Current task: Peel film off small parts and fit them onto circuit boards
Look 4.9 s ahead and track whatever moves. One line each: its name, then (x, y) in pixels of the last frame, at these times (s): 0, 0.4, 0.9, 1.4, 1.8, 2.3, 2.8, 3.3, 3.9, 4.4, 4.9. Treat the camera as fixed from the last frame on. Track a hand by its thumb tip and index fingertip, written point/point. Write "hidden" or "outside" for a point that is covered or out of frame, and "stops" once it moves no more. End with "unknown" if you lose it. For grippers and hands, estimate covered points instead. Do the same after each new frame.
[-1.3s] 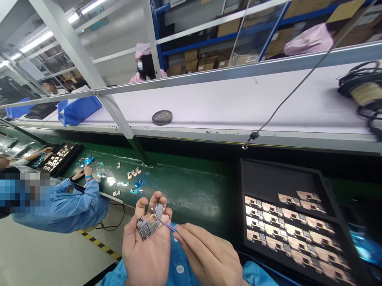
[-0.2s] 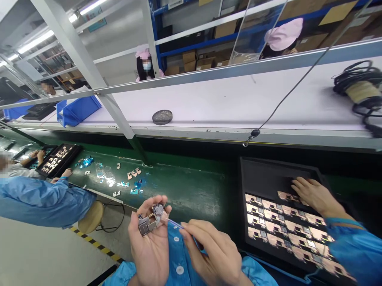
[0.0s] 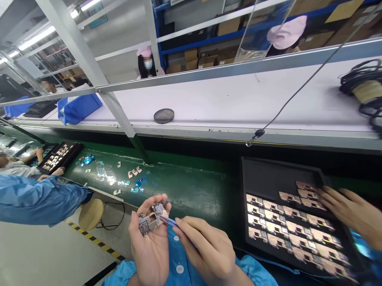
small circuit board with metal shields: (152, 220) (152, 220) (153, 218) (149, 216) (146, 219) (142, 220) (124, 217) (104, 200) (81, 190) (78, 186) (84, 185)
blue tweezers: (173, 223) (170, 222) (169, 220) (173, 212) (166, 219) (159, 220) (141, 214) (118, 197) (93, 188) stops
left hand: (135, 208)/(151, 201) (134, 211)/(151, 202) (134, 210)/(152, 200) (129, 209)/(146, 199) (127, 213)/(144, 201) (123, 214)/(139, 203) (105, 215)/(121, 203) (89, 197)/(104, 192) (68, 188)/(83, 183) (66, 184)/(82, 180) (73, 182)/(88, 179)
right hand: (180, 229)/(175, 226) (177, 227)/(175, 223) (176, 223)/(171, 224) (180, 216)/(175, 218) (170, 224)/(167, 219) (165, 224)/(161, 223) (147, 218)/(142, 213) (122, 201)/(119, 197) (96, 189)/(92, 187) (90, 185)/(94, 192) (91, 181)/(98, 192)

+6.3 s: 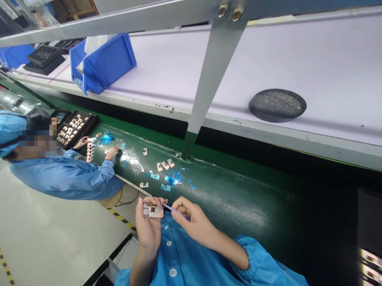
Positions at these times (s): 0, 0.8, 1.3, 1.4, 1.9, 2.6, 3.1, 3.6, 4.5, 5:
small circuit board with metal shields: (153, 211) (144, 206) (144, 201) (145, 201) (155, 178) (170, 182) (160, 188) (160, 198) (159, 207) (157, 207)
blue tweezers: (174, 210) (172, 205) (164, 203) (163, 202) (187, 198) (192, 193) (183, 200) (184, 214) (184, 219) (183, 222)
left hand: (142, 197)/(154, 206) (157, 200)/(161, 200) (154, 202)/(154, 206) (154, 201)/(155, 205) (162, 178)/(160, 179) (181, 181)/(182, 182) (174, 187)/(178, 190) (172, 202)/(172, 208) (174, 213)/(176, 218) (164, 214)/(163, 217)
right hand: (170, 210)/(173, 215) (169, 205)/(167, 211) (166, 203)/(164, 213) (166, 202)/(165, 212) (190, 200)/(184, 204) (193, 193)/(191, 199) (181, 203)/(179, 203) (180, 213)/(177, 216) (186, 223)/(183, 225) (186, 227)/(179, 226)

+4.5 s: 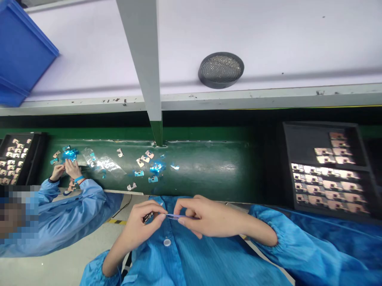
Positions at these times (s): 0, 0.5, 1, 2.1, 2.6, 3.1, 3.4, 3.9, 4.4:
small circuit board with metal shields: (149, 216) (148, 215) (154, 214) (148, 173) (148, 175) (147, 195) (145, 197) (156, 204) (180, 220)
blue tweezers: (176, 217) (176, 219) (182, 218) (189, 197) (181, 185) (174, 183) (167, 171) (172, 175) (200, 206)
left hand: (165, 215)/(169, 218) (157, 218)/(157, 222) (166, 213)/(169, 219) (155, 169)/(153, 169) (151, 171)/(151, 171) (144, 183)/(147, 183) (138, 185)/(145, 183) unknown
right hand: (179, 221)/(177, 223) (181, 222)/(174, 225) (182, 222)/(177, 220) (190, 200)/(188, 201) (179, 190)/(181, 188) (173, 188)/(174, 185) (164, 174)/(166, 173) (164, 176)/(166, 182) (190, 218)/(186, 213)

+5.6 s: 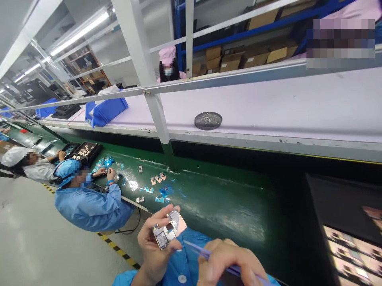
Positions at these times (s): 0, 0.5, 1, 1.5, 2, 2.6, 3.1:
small circuit board with metal shields: (169, 229) (173, 231) (173, 229) (174, 232) stops
left hand: (176, 249)/(168, 225) (182, 240)/(172, 227) (180, 231)/(171, 223) (183, 237)/(173, 225) unknown

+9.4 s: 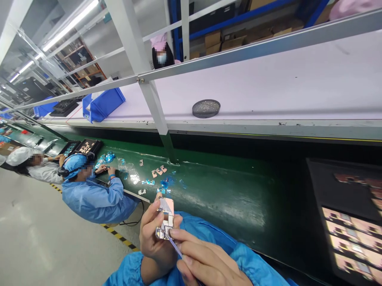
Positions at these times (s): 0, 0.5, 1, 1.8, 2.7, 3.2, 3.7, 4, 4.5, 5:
small circuit board with metal shields: (165, 219) (168, 221) (163, 220) (164, 222) (162, 217) (163, 214) (156, 194) (159, 199) hidden hidden
blue tweezers: (177, 249) (186, 249) (185, 255) (188, 248) (177, 244) (177, 241) (172, 217) (178, 184) (177, 188) (179, 189)
left hand: (177, 215)/(164, 216) (173, 219)/(165, 218) (175, 218)/(162, 217) (172, 219)/(163, 219) (170, 217)/(161, 214) (172, 217)/(161, 212) (163, 194)/(155, 187) (158, 191)/(160, 193) (169, 190)/(168, 187) (170, 191)/(168, 189)
right hand: (184, 262)/(182, 264) (189, 253)/(186, 262) (184, 260)/(185, 255) (186, 254)/(185, 253) (177, 249)/(177, 249) (172, 244)/(173, 242) (161, 205)/(161, 206) (171, 181)/(172, 183) (174, 193)/(173, 188) (177, 194)/(176, 190)

